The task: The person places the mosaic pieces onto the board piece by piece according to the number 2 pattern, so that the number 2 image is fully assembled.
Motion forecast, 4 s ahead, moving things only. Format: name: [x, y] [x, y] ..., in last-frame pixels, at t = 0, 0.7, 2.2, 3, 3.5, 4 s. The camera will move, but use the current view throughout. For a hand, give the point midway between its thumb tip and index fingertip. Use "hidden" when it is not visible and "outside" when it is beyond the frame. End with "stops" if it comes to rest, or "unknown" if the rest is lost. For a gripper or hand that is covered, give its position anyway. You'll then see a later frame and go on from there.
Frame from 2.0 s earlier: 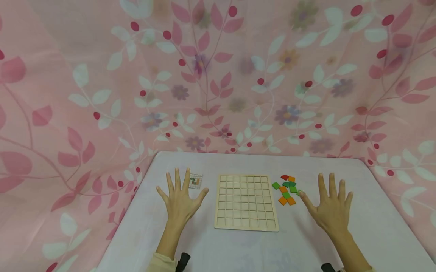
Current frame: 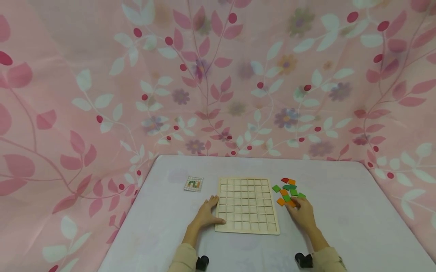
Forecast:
right hand: [288, 202] [295, 199] [289, 184] stops

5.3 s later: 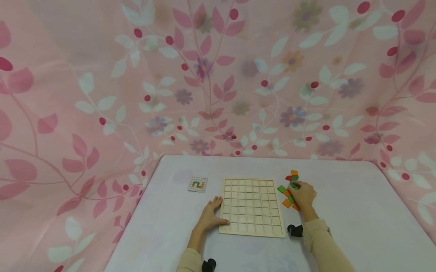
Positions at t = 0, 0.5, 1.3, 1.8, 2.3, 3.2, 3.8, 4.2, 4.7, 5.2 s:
dark green quarter-circle tile: [294, 185] [292, 183] [264, 184] [261, 186] [262, 186] [263, 187] [260, 188] [257, 186] [260, 185] [262, 186]
right hand: [291, 185] [290, 183] [263, 185] [260, 187] [261, 188] [261, 189] [259, 189] [256, 186] [261, 184] [263, 185]

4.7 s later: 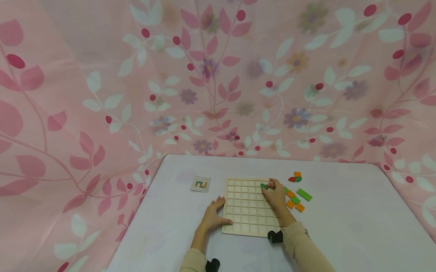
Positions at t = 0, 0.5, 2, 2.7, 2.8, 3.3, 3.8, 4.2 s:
right hand: [264, 185] [266, 186] [264, 187] [264, 186] [264, 186] [263, 188] [261, 187] [256, 190]

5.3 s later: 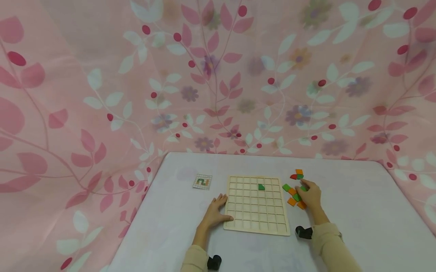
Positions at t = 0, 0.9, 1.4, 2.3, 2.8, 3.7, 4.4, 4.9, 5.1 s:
light green square tile: hidden [310, 194] [305, 193] [261, 187] [255, 186] stops
right hand: [300, 184] [310, 195] [302, 193] [260, 188] [255, 187] [251, 186] [297, 181] [294, 184] [292, 189]

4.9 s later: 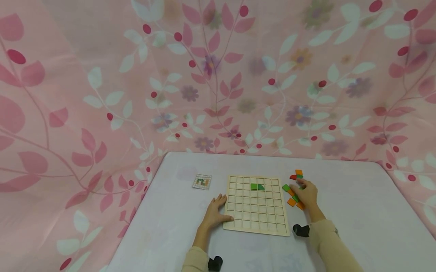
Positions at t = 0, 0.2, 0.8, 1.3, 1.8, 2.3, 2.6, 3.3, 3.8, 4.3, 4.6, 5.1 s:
orange square tile: [292, 193] [294, 192] [293, 193] [287, 187] [261, 185] [248, 185] stops
right hand: [294, 184] [292, 189] [293, 193] [285, 188] [259, 186] [246, 187] [245, 185] [244, 185] [251, 181] [287, 181] [302, 185] [304, 195]

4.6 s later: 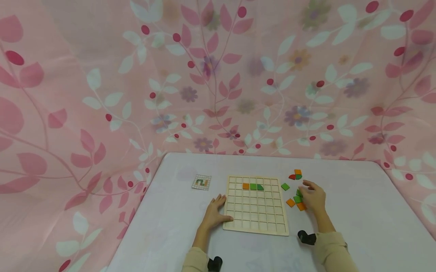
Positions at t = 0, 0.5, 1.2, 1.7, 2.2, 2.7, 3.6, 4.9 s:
dark green quarter-circle tile: [298, 177] [298, 177] [298, 177] [297, 178] [303, 185] [301, 185] stops
light green square tile: [299, 193] [299, 193] [299, 193] [299, 193] [299, 193] [299, 193] [298, 194] [306, 199]
right hand: [301, 185] [303, 194] [300, 181] [295, 179] [301, 187] [299, 186] [298, 195] [304, 197]

